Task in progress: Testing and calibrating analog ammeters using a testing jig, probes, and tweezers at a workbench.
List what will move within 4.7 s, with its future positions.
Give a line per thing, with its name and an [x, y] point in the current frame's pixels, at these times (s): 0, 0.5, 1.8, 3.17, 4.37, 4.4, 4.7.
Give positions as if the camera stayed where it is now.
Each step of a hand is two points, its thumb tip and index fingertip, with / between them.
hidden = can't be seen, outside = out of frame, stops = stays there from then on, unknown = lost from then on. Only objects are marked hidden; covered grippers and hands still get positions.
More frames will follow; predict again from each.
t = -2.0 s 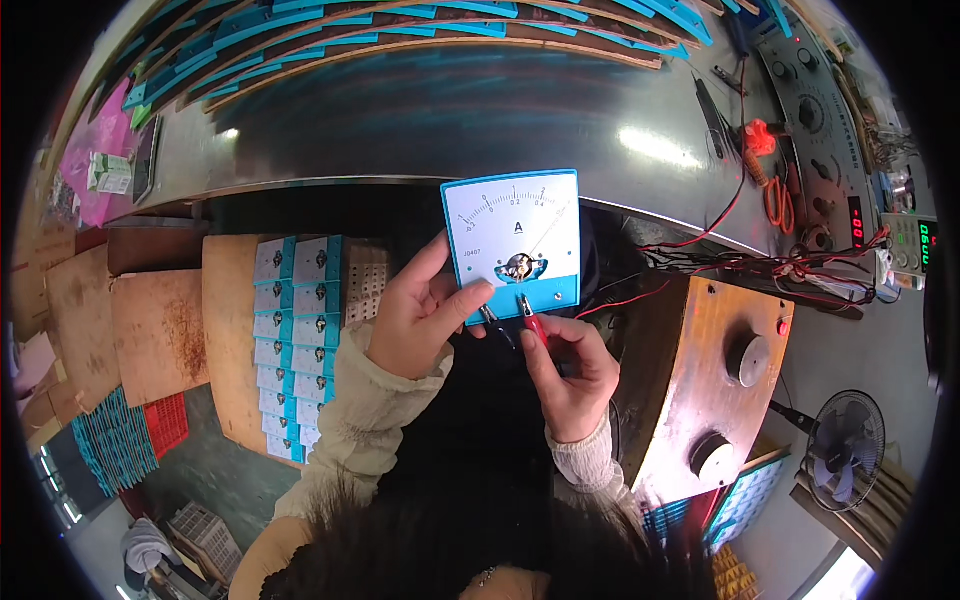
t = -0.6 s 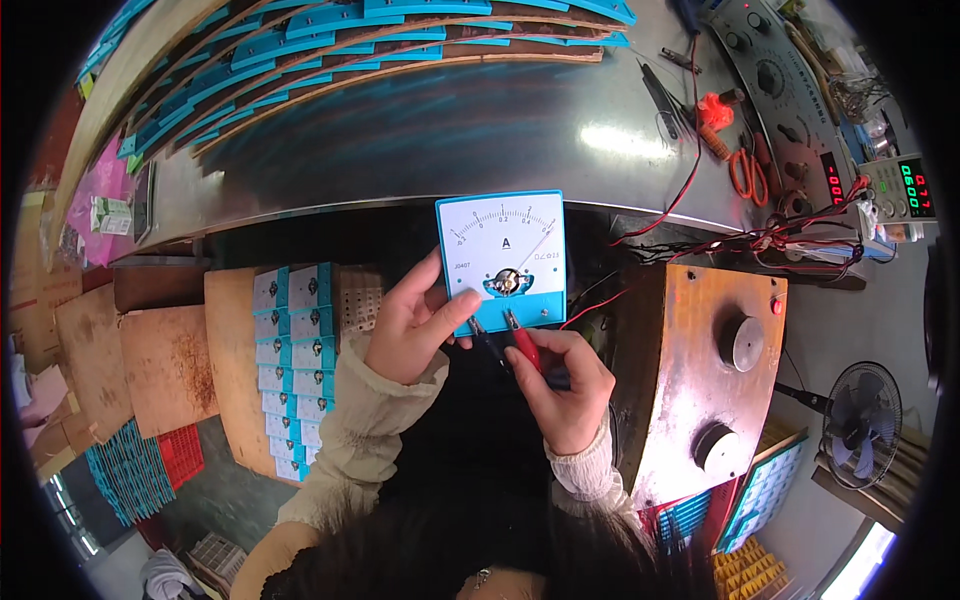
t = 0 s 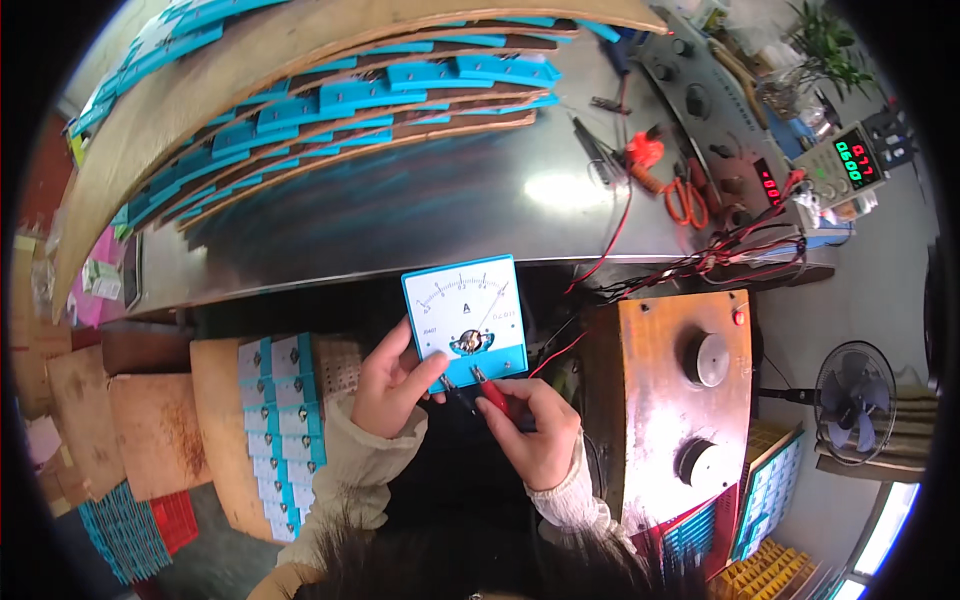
blue and white analog ammeter: [465, 321] [694, 422] [447, 322] [481, 316] [298, 556] [305, 551] [309, 537]
red alligator clip lead: [490, 393] hidden [457, 381] [505, 384] hidden hidden hidden
black alligator clip lead: [459, 397] hidden [430, 392] [472, 390] hidden hidden hidden
left hand: [440, 357]/[428, 303] [498, 395]/[507, 341] [409, 362]/[407, 319] [447, 355]/[448, 319] [298, 568]/[296, 569] [305, 570]/[304, 570] [325, 552]/[319, 552]
right hand: [481, 410]/[501, 382] [670, 421]/[713, 438] [454, 400]/[467, 374] [499, 394]/[514, 378] [555, 321]/[564, 315] [556, 323]/[565, 316] [528, 343]/[537, 333]

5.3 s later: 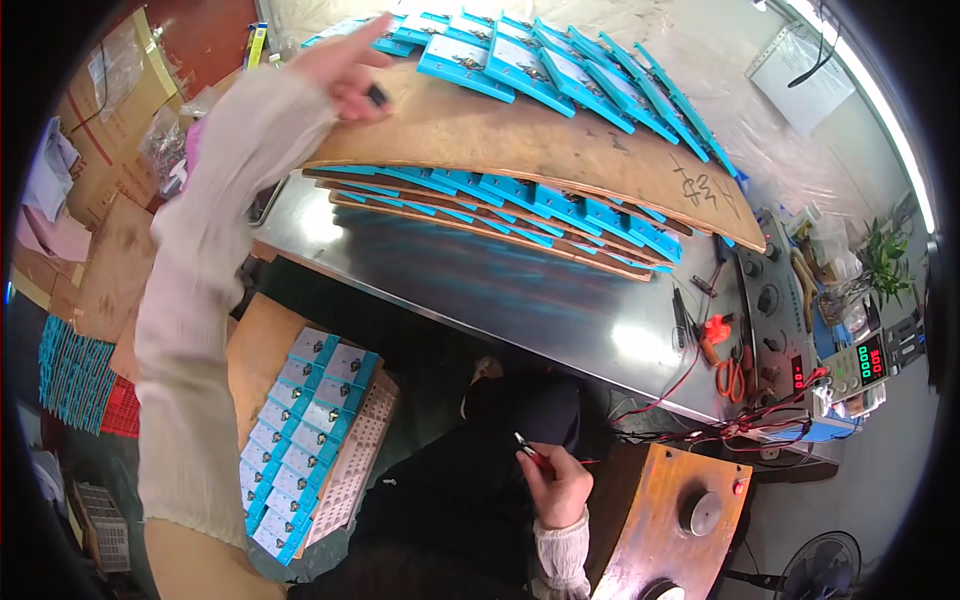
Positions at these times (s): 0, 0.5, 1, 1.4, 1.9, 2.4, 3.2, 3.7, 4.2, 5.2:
blue and white analog ammeter: [465, 64] [299, 186] [553, 383] [566, 396] [565, 393] [578, 405] outside outside outside [732, 506]
red alligator clip lead: [533, 453] [576, 479] [539, 464] [556, 477] [567, 454] hidden hidden hidden hidden hidden
black alligator clip lead: [523, 442] [567, 466] [534, 440] [538, 452] [542, 451] hidden hidden hidden hidden hidden
left hand: [399, 22]/[391, 65] [295, 252]/[273, 209] [528, 409]/[526, 368] [538, 416]/[536, 378] [539, 410]/[538, 378] [550, 428]/[554, 392] [560, 419]/[573, 409] [548, 417]/[561, 408] [538, 403]/[552, 395] [433, 373]/[440, 360]
right hand: [525, 456]/[539, 448] [565, 476]/[577, 474] [527, 454]/[540, 447] [530, 472]/[565, 457] [560, 461]/[575, 461] [530, 449]/[638, 419] [656, 592]/outside [657, 592]/outside [656, 593]/outside [705, 496]/[727, 513]

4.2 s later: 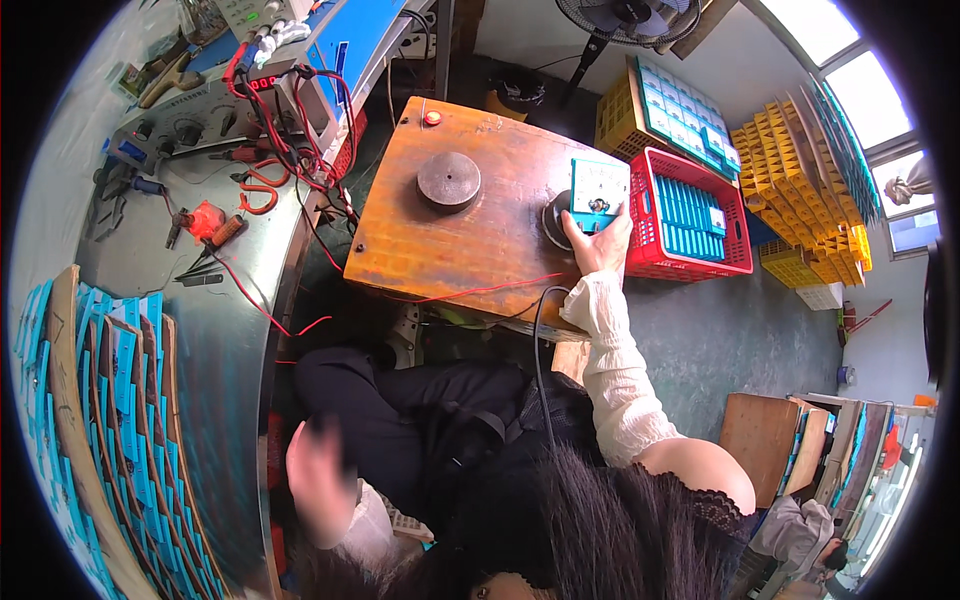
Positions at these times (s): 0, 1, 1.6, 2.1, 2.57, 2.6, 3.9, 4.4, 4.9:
blue and white analog ammeter: [598, 195] [459, 124] [290, 477] [301, 459] [302, 454] [302, 454] [298, 483] [364, 592] [352, 594]
red alligator clip lead: hidden hidden [342, 476] [363, 453] [363, 453] [363, 453] [373, 441] [366, 438] [360, 434]
black alligator clip lead: hidden hidden [353, 497] [359, 486] [359, 484] [359, 485] [359, 450] [353, 447] [347, 443]
left hand: [308, 447]/[301, 424] [313, 538]/[302, 526] [321, 499]/[295, 488] [324, 488]/[300, 472] [325, 484]/[300, 467] [325, 484]/[300, 467] [334, 498]/[330, 503] [369, 586]/[376, 586] outside
right hand: [565, 217]/[627, 199] [437, 166]/[469, 128] [345, 493]/[308, 441] [374, 463]/[362, 451] [371, 463]/[360, 448] [371, 462]/[359, 447] [375, 454]/[362, 447] [365, 375]/[358, 361] [376, 384]/[366, 374]

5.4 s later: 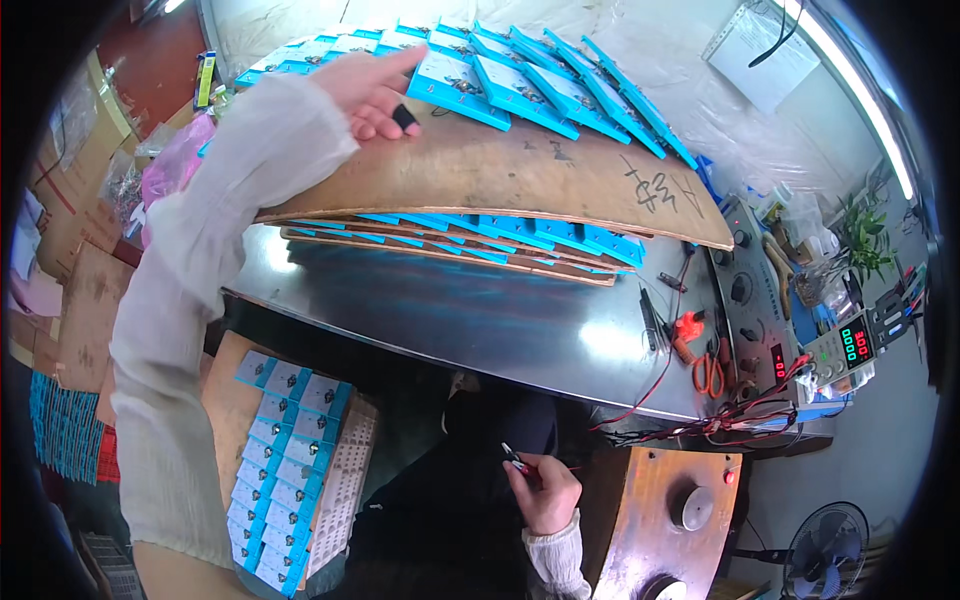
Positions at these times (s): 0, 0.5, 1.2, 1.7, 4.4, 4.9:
blue and white analog ammeter: [456, 85] [303, 266] [510, 390] [523, 396] [669, 599] [656, 515]
red alligator clip lead: [521, 466] [571, 488] [515, 471] [530, 456] hidden hidden
black alligator clip lead: [510, 453] [560, 473] [493, 452] [506, 455] hidden hidden
left hand: [427, 56]/[418, 97] [286, 340]/[251, 284] [481, 416]/[474, 394] [496, 421]/[489, 397] [432, 180]/[423, 155] [529, 481]/[539, 449]
right hand: [511, 465]/[525, 460] [555, 483]/[571, 481] [499, 471]/[519, 459] [526, 464]/[540, 463] [654, 585]/outside [610, 523]/[668, 530]

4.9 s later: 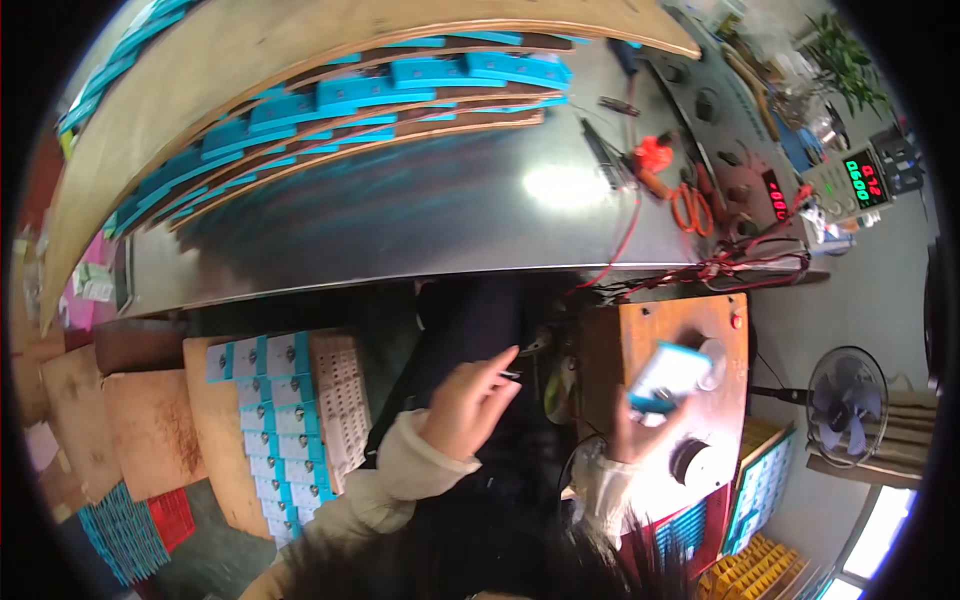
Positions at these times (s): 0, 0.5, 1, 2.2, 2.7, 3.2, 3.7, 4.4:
blue and white analog ammeter: [667, 379] [432, 315] [446, 311] [483, 322] [460, 309] [216, 410] [219, 389] [221, 393]
red alligator clip lead: hidden [470, 381] [486, 379] [505, 391] [509, 395] hidden hidden [529, 367]
black alligator clip lead: hidden [430, 393] [446, 389] [469, 401] [487, 382] hidden hidden [516, 355]
left hand: [508, 385]/[507, 344] [416, 357]/[406, 306] [431, 355]/[419, 306] [458, 359]/[453, 311] [441, 360]/[417, 336] [236, 413]/[230, 414] [240, 405]/[233, 399] outside
right hand: [619, 399]/[684, 396] [465, 396]/[470, 374] [483, 394]/[491, 371] [503, 404]/[516, 386] [487, 401]/[495, 385] [548, 350]/[558, 339] [551, 376]/[559, 367] [522, 371]/[533, 360]

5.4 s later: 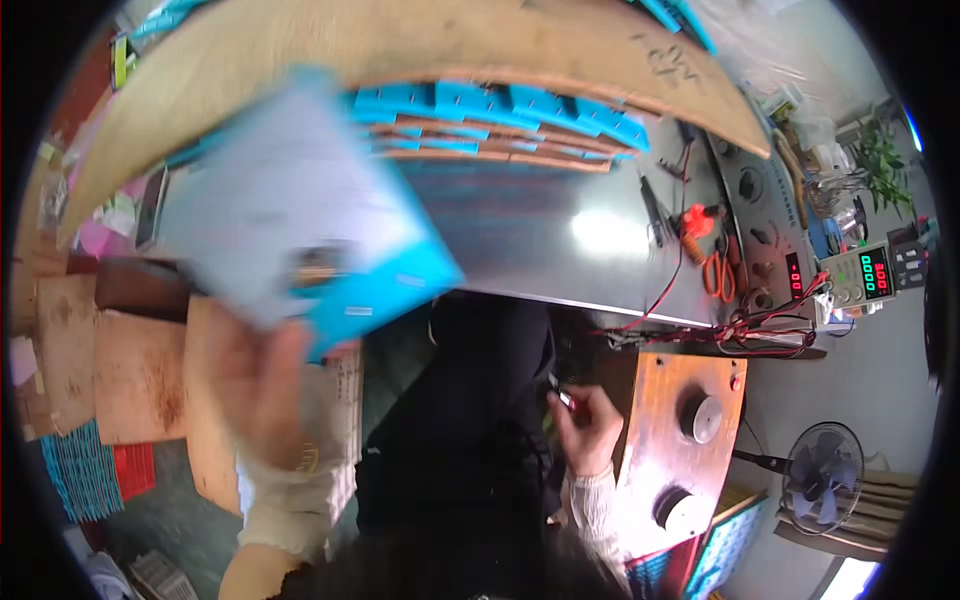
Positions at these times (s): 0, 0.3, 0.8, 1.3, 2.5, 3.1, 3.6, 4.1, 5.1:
blue and white analog ammeter: [307, 217] [520, 301] [531, 310] [533, 309] [691, 510] [692, 509] [693, 508] [699, 491] [487, 319]
red alligator clip lead: [567, 400] [526, 404] [563, 398] [547, 380] hidden hidden hidden hidden [503, 391]
black alligator clip lead: [555, 385] [509, 379] [518, 382] [516, 380] hidden hidden hidden hidden [470, 394]
left hand: [279, 294]/[263, 225] [490, 336]/[483, 294] [504, 341]/[502, 309] [505, 342]/[506, 310] [539, 416]/[560, 387] [533, 421]/[554, 395] [526, 419]/[548, 392] [518, 417]/[537, 389] [466, 370]/[465, 336]
right hand: [551, 401]/[566, 396] [512, 397]/[521, 385] [548, 400]/[569, 396] [531, 388]/[558, 376] [671, 489]/[691, 527] [671, 489]/[691, 526] [671, 489]/[692, 527] [676, 477]/[704, 512] [490, 401]/[534, 352]

